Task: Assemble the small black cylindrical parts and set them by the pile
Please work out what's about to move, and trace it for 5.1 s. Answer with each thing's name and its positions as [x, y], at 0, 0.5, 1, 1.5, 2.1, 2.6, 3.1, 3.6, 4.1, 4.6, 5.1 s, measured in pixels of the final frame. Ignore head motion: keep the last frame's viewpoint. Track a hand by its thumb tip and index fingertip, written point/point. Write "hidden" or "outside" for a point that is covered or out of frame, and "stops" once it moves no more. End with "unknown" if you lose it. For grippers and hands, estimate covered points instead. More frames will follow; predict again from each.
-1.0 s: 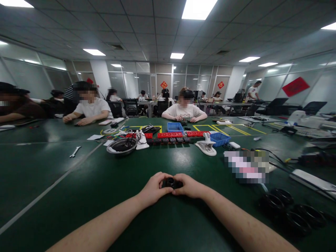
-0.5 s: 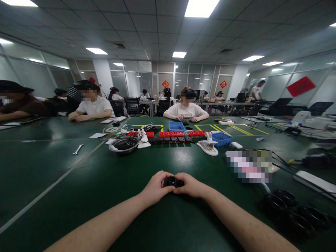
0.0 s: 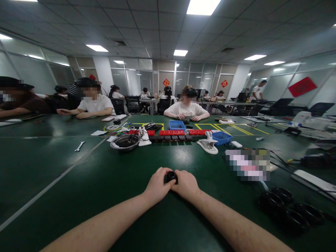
right hand: [171, 183]/[175, 179] [174, 189]/[172, 182] [173, 189]/[173, 184] [173, 188]/[173, 185] [169, 189]/[172, 180] [174, 190]/[172, 184] [174, 189]/[171, 183] [172, 189]/[175, 181] [170, 188]/[173, 181] [173, 189]/[173, 183] [174, 188]/[173, 183]

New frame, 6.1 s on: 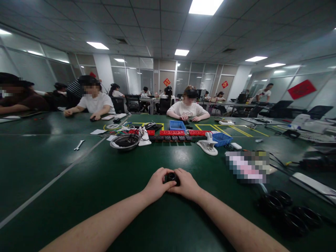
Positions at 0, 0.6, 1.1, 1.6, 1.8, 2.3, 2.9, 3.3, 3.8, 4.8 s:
right hand: [169, 186]/[173, 178] [173, 187]/[173, 182] [174, 188]/[173, 182] [174, 189]/[175, 181] [171, 184]/[175, 179] [174, 189]/[174, 184] [176, 189]/[175, 184] [175, 189]/[176, 183] [170, 185]/[174, 177] [176, 188]/[174, 184]

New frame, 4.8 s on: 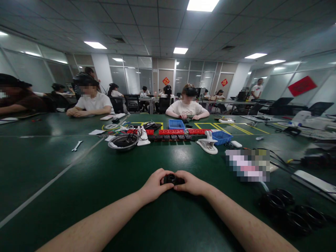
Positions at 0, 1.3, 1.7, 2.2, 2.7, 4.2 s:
small black cylindrical cap: [171, 178] [171, 177] [171, 177] [171, 177] [172, 178] [176, 172]
left hand: [172, 185]/[175, 175] [172, 186]/[174, 176] [173, 185]/[175, 176] [173, 185]/[175, 176] [174, 188]/[175, 178] [174, 189]/[171, 182]
right hand: [175, 189]/[172, 185] [174, 190]/[172, 183] [174, 189]/[173, 183] [175, 189]/[173, 184] [173, 192]/[175, 184] [173, 178]/[172, 168]

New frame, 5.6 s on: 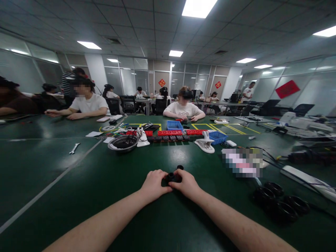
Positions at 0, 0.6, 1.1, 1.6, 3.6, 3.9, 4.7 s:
black ring housing with a threaded neck: [172, 179] [232, 239] [316, 235] [309, 223] stops
small black cylindrical cap: [180, 168] [180, 168] [180, 168] [180, 168] [311, 223] hidden hidden
black ring housing with a cylindrical cap: [264, 196] [264, 196] [264, 196] [264, 196] [264, 196] [264, 196] [232, 194]
left hand: [173, 190]/[169, 178] [175, 194]/[174, 181] [177, 191]/[176, 181] [177, 191]/[176, 181] [175, 188]/[171, 172] stops
right hand: [171, 185]/[174, 178] [235, 246]/[224, 230] [304, 233]/[308, 236] [250, 213]/[245, 205] [306, 224]/[317, 221] [297, 209]/[297, 197] [232, 202]/[223, 186]

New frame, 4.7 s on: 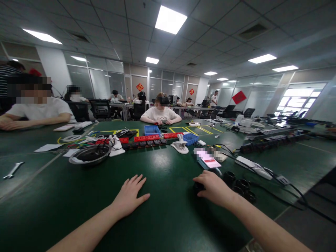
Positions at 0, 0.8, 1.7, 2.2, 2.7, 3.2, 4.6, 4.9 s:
black ring housing with a cylindrical cap: [200, 187] [151, 183] [147, 183] [144, 181] stops
left hand: [150, 194]/[147, 178] [150, 196]/[146, 171] [150, 188]/[149, 177] [147, 185]/[145, 175] [147, 186]/[147, 172] stops
right hand: [199, 194]/[193, 181] [153, 192]/[149, 170] [148, 193]/[151, 184] [143, 192]/[142, 180] [148, 189]/[144, 181] [148, 189]/[147, 182] [147, 188]/[144, 182] [148, 188]/[145, 183]

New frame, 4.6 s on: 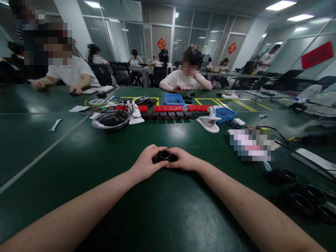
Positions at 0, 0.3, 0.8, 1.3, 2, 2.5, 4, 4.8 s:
left hand: [167, 162]/[169, 149] [166, 163]/[168, 150] [167, 158]/[162, 148] [167, 170]/[169, 155] [167, 170]/[169, 156] [169, 166]/[166, 154] [167, 169]/[168, 151] [167, 165]/[165, 154]
right hand: [166, 167]/[164, 159] [168, 167]/[165, 161] [163, 159]/[168, 155] [167, 175]/[160, 163] [168, 174]/[159, 161] [162, 170]/[167, 159] [168, 171]/[164, 162] [163, 166]/[169, 159]

